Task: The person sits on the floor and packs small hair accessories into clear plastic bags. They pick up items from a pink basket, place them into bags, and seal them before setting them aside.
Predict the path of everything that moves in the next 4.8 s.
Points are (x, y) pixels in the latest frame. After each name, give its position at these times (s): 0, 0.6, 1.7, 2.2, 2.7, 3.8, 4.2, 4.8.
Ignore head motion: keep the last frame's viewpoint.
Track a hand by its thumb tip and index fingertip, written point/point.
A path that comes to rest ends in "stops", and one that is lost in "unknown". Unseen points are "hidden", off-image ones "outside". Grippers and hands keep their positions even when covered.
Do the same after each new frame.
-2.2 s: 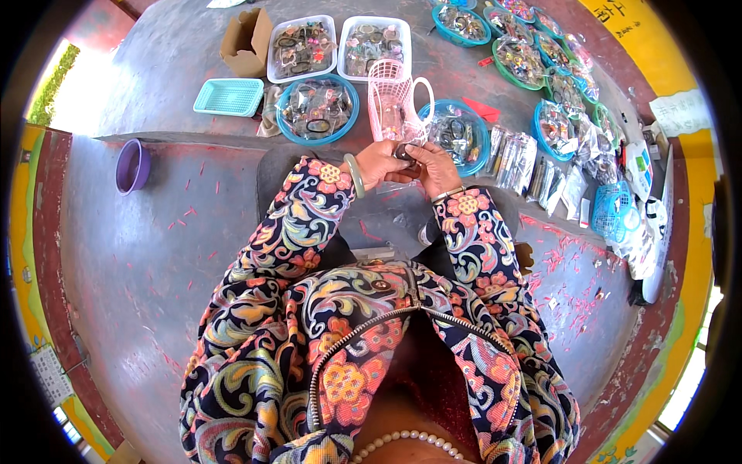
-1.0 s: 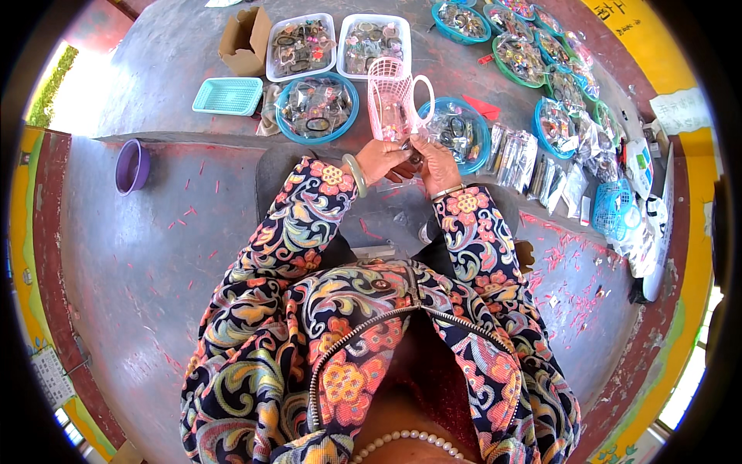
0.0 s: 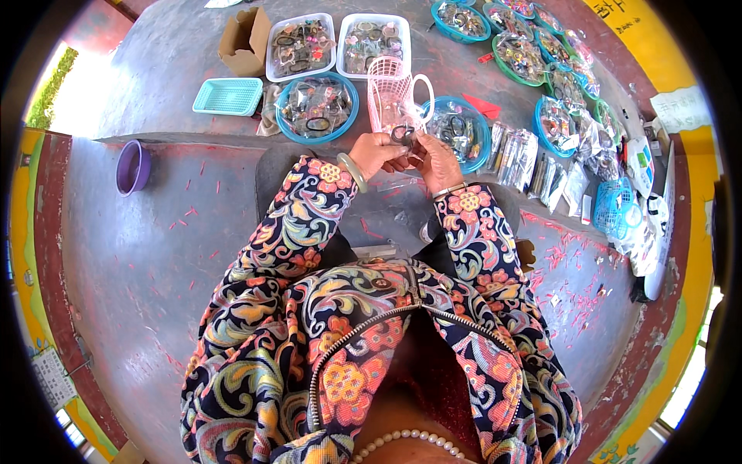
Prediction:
left hand: (404, 148)/(404, 153) (404, 145)/(406, 147) (397, 137)/(397, 134) (391, 138)/(395, 136) (390, 133)/(395, 134) (401, 141)/(406, 141) (406, 152)/(407, 149) (407, 155)/(407, 153)
right hand: (423, 135)/(416, 136) (415, 141)/(414, 141) (405, 149)/(402, 150) (399, 153)/(396, 149) (400, 153)/(396, 149) (434, 130)/(426, 138) (415, 141)/(414, 146) (414, 145)/(411, 143)

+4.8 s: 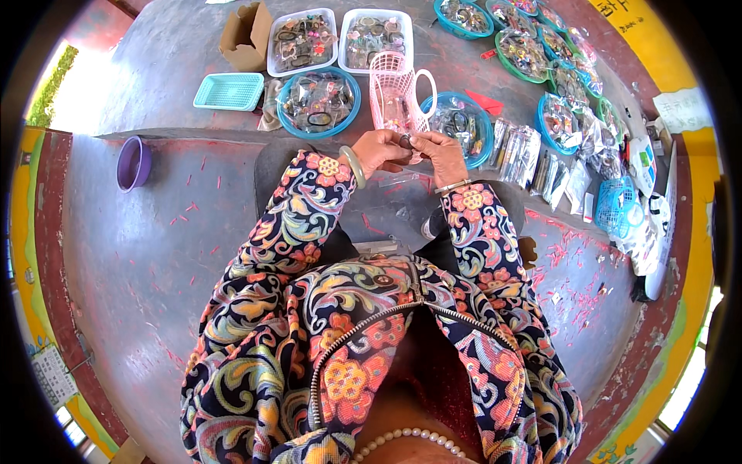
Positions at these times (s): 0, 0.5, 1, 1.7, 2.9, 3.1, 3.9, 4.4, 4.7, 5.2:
bagged hair tie with yellow and pink charms: hidden hidden hidden hidden hidden hidden (478, 120) (416, 130) (410, 125) (416, 136)
left hand: (409, 150)/(409, 148) (407, 149)/(410, 148) (408, 157)/(410, 152) (392, 154)/(388, 152) (393, 141)/(394, 143) (398, 143)/(398, 148) (395, 146)/(394, 148) (405, 137)/(411, 145) (399, 136)/(404, 138) (406, 147)/(408, 145)
right hand: (416, 140)/(413, 138) (417, 137)/(413, 136) (413, 141)/(413, 135) (425, 153)/(424, 152) (491, 140)/(492, 140) (483, 145)/(485, 144) (490, 114)/(489, 120) (450, 133)/(435, 131) (442, 124)/(435, 120) (433, 126)/(427, 128)

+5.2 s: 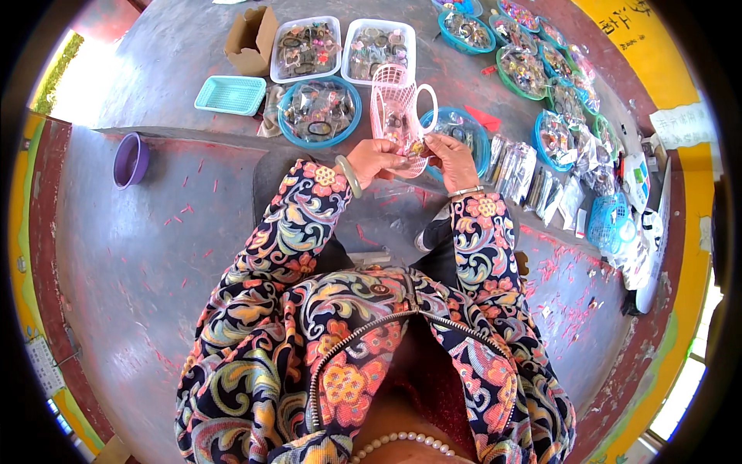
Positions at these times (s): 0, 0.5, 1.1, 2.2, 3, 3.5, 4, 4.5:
left hand: (404, 158)/(406, 157) (400, 160)/(401, 156) (392, 140)/(395, 136) (396, 146)/(404, 144) (398, 146)/(402, 145) (398, 147)/(399, 147) (396, 146)/(399, 145) (401, 148)/(404, 149)
right hand: (431, 138)/(425, 140) (423, 142)/(417, 145) (408, 157)/(405, 157) (415, 146)/(412, 144) (412, 150)/(411, 150) (413, 146)/(412, 149) (416, 143)/(412, 143) (415, 144)/(411, 141)

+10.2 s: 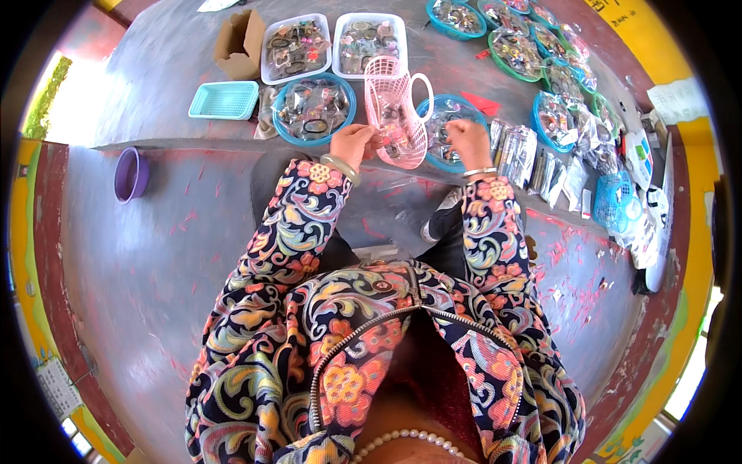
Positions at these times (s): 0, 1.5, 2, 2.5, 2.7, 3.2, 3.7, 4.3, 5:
bagged black hair tie with green charm: hidden (452, 121) (425, 120) (391, 144) (395, 144) stops
left hand: (369, 127)/(373, 130) (373, 131)/(376, 134) (395, 138)/(396, 133) (382, 128)/(389, 131) (385, 131)/(390, 130) (388, 140)/(389, 139) (389, 140)/(391, 142) (388, 141)/(390, 141) (393, 141)/(395, 138)
right hand: (450, 125)/(445, 127) (461, 113)/(461, 112) (460, 122)/(447, 120) (419, 141)/(416, 154) (413, 134)/(410, 132) (405, 141)/(403, 138) (405, 142)/(402, 140) (406, 135)/(406, 137) (406, 141)/(402, 138)

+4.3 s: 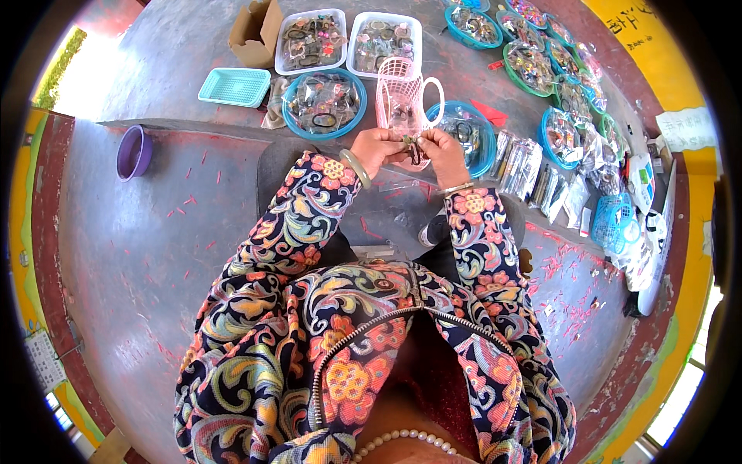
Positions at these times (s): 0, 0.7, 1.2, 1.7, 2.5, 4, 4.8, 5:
bagged black hair tie with green charm: (412, 150) (410, 151) (410, 153) (401, 142) (402, 140) (407, 111) stops
left hand: (403, 142)/(404, 142) (407, 142)/(410, 140) (409, 145)/(412, 144) (398, 129)/(397, 137) (400, 131)/(403, 138) (389, 129)/(393, 132) (386, 131)/(390, 135) (389, 135)/(392, 139)
right hand: (421, 138)/(420, 140) (420, 144)/(417, 141) (420, 144)/(417, 146) (414, 144)/(411, 146) (414, 146)/(410, 144) (420, 107)/(422, 111) (484, 128)/(484, 127) (477, 138)/(477, 133)

